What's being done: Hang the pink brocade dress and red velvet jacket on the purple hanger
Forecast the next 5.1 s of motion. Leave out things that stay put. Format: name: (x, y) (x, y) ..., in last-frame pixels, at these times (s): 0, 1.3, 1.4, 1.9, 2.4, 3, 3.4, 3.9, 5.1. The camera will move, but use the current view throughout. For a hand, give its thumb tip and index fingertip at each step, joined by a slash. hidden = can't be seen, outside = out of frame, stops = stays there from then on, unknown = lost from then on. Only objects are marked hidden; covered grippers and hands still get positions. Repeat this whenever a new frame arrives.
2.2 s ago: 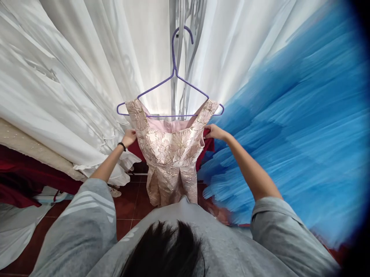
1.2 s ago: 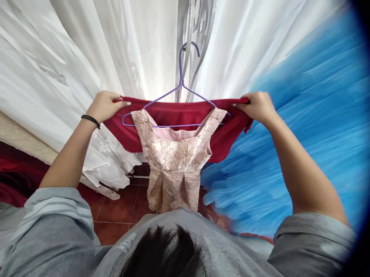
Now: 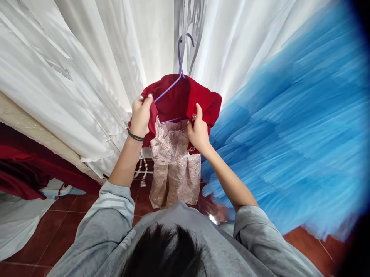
red velvet jacket: (182, 100) (152, 97) (160, 99) (179, 110) (181, 121) (180, 112) (179, 119) (180, 118) (177, 123)
left hand: (161, 99)/(159, 102) (57, 59)/(62, 81) (104, 79)/(102, 93) (171, 111)/(172, 112) (166, 116)/(172, 111) (167, 80)/(167, 82) (167, 91)/(166, 95) (172, 121)/(175, 116) (144, 128)/(136, 118)
right hand: (189, 123)/(195, 103) (194, 126)/(197, 111) (192, 127)/(195, 112) (196, 126)/(197, 114) (176, 138)/(175, 131) (190, 88)/(187, 87) (188, 98)/(186, 96) (180, 131)/(179, 132) (173, 124)/(170, 118)

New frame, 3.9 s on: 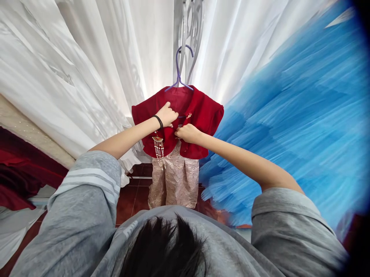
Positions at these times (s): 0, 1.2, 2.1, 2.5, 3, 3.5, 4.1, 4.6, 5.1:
left hand: (171, 125)/(174, 120) (144, 131)/(136, 122) (137, 151)/(133, 143) (132, 131)/(131, 128) (170, 111)/(170, 99) (167, 95)/(169, 91) (156, 108)/(153, 93) unknown
right hand: (180, 134)/(179, 136) (173, 127)/(170, 121) (167, 127)/(174, 113) (178, 104)/(176, 101) (176, 118)/(180, 117) (160, 112)/(158, 115) (178, 180)/(167, 160) unknown

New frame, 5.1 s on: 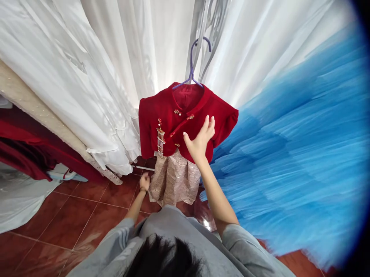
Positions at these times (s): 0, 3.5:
right hand: (185, 131)/(204, 115) (183, 162)/(182, 167)

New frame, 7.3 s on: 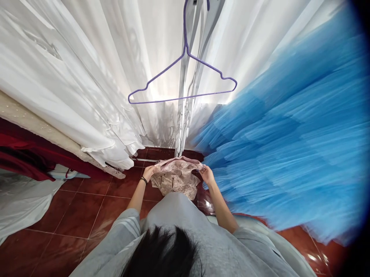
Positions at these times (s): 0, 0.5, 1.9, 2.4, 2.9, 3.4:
pink brocade dress: (176, 175) (178, 156) (165, 146) (175, 146) (190, 144) (187, 142)
left hand: (157, 164)/(156, 164) (125, 133)/(120, 127) (134, 97)/(131, 95) (152, 101)/(149, 97) (142, 98)/(139, 97) (142, 101)/(138, 96)
right hand: (203, 163)/(204, 165) (221, 129)/(226, 123) (197, 137)/(197, 135) (222, 130)/(224, 126) (249, 99)/(254, 93) (235, 90)/(243, 85)

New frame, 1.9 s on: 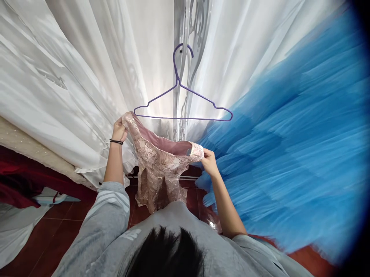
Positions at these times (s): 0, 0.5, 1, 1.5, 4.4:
pink brocade dress: (161, 164) (171, 163) (185, 161) (183, 159) (175, 157)
left hand: (132, 119)/(129, 117) (149, 122)/(146, 118) (139, 120)/(136, 119) (139, 123)/(135, 118) unknown
right hand: (192, 154)/(192, 152) (215, 146)/(216, 142) (235, 119)/(238, 113) (222, 111)/(228, 108) (170, 188)/(172, 195)

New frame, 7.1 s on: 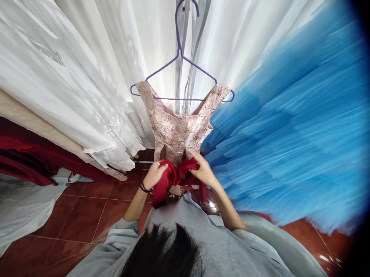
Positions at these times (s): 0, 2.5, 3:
red velvet jacket: (172, 177) hidden (210, 139)

